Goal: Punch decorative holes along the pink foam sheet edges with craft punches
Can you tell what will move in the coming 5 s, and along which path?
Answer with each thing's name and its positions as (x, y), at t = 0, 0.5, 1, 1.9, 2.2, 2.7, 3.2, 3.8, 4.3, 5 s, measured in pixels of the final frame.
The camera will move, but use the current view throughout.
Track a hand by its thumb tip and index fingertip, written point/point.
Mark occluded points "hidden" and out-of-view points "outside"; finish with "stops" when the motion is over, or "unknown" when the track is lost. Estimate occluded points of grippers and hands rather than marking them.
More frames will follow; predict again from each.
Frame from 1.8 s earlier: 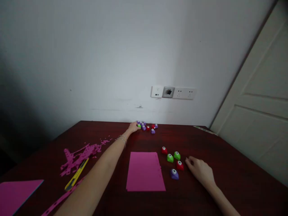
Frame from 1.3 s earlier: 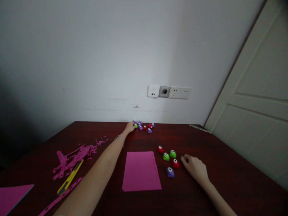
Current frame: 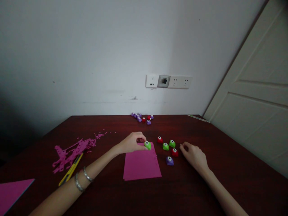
green craft punch: (148, 145) (151, 154) (153, 157) (161, 153) (161, 152) (161, 154) (160, 154) (159, 155) (159, 155) (158, 158)
pink foam sheet with punched edge: (142, 161) (142, 161) (142, 161) (142, 161) (142, 161) (141, 159) (140, 156) (140, 153) stops
left hand: (148, 149)/(146, 145) (152, 159)/(151, 152) (153, 163)/(153, 155) (130, 150)/(129, 143) (129, 150)/(129, 145) (130, 148)/(130, 143) (129, 143)/(129, 142) (128, 142)/(129, 141) stops
right hand: (181, 145)/(182, 150) (157, 163)/(154, 152) (156, 162)/(154, 156) (165, 156)/(162, 152) (165, 156)/(163, 152) (164, 157)/(162, 153) (163, 158)/(161, 153) (163, 159)/(161, 154) (162, 159)/(160, 155) (161, 161)/(158, 156)

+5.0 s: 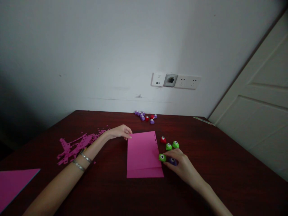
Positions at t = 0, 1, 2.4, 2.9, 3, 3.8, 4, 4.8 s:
green craft punch: (162, 158) (161, 162) (160, 168) (160, 169) (160, 169) (160, 170) stops
pink foam sheet with punched edge: (143, 151) (143, 153) (143, 159) stops
left hand: (132, 139)/(133, 138) (133, 141)/(133, 140) (148, 178)/(155, 151) unknown
right hand: (165, 162)/(162, 156) (163, 167)/(160, 162) (163, 173)/(159, 166) (164, 173)/(159, 168) (164, 173)/(159, 169) (165, 161)/(167, 157) (161, 163)/(165, 160) (161, 168)/(168, 166)

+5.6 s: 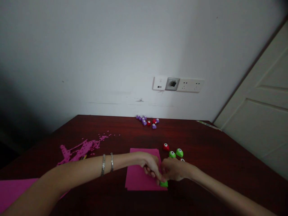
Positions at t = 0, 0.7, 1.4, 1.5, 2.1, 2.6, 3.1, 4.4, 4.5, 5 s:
green craft punch: (164, 183) (164, 184) (163, 184) (163, 183) (163, 182) (170, 183) (189, 162) (191, 165) stops
right hand: (164, 180)/(168, 182) (163, 181)/(170, 180) (168, 194)/(164, 182) (167, 191)/(163, 183) (166, 186)/(162, 184) (172, 187)/(170, 183) (190, 165)/(188, 161) (200, 160)/(203, 167) stops

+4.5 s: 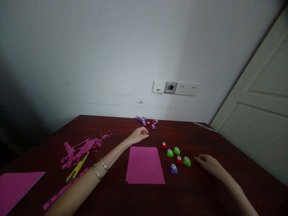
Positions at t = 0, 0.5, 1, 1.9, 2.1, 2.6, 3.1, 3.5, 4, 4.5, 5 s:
purple craft punch: (137, 118) (137, 118) (139, 117) (139, 116) (141, 114) (154, 128) (153, 134) (155, 136) (157, 139) (159, 140) (158, 140)
left hand: (148, 135)/(147, 134) (137, 117)/(135, 115) (140, 119)/(138, 117) (139, 117)/(137, 118) (140, 115)/(138, 114) (149, 130)/(148, 128) (150, 138)/(149, 135) (152, 140)/(151, 137) (154, 142)/(153, 140) (153, 140)/(155, 140) (156, 141)/(161, 150)
right hand: (195, 156)/(198, 163) (195, 157)/(199, 163) (195, 157)/(199, 163) (196, 157)/(199, 163) (196, 157)/(199, 163) (195, 158)/(199, 163) (189, 149)/(189, 152) (162, 142)/(161, 138) (158, 143)/(156, 139) (160, 143)/(157, 138) (161, 144)/(156, 139)

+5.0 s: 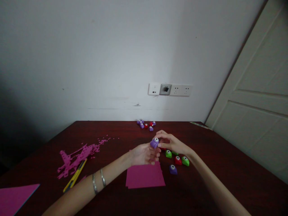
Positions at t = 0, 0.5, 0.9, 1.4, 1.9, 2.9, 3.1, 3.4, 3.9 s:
purple craft punch: (155, 143) (156, 144) (152, 137) (153, 137) (166, 150) (168, 182) stops
left hand: (154, 143)/(159, 152) (154, 142)/(159, 151) (150, 138)/(155, 140) (151, 139)/(154, 143) (153, 150)/(156, 150) (148, 190)/(152, 167) (148, 186)/(152, 174) (147, 191)/(152, 180) (147, 187)/(152, 181)
right hand: (158, 146)/(154, 141) (159, 147)/(154, 143) (159, 134)/(160, 135) (153, 140)/(156, 140) (168, 153)/(169, 151) (168, 186)/(172, 188) stops

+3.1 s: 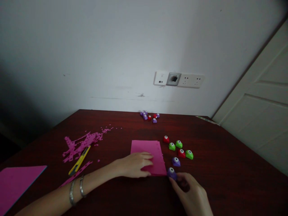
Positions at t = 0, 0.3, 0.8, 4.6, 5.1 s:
purple craft punch: (172, 173) (172, 173) (171, 173) (165, 176) (165, 176)
left hand: (150, 177)/(155, 165) (150, 181)/(155, 170) (150, 178)/(155, 172) unknown
right hand: (171, 177)/(175, 178) (172, 177)/(175, 178) (171, 177)/(174, 179) (164, 177)/(169, 180) (168, 181)/(168, 183)

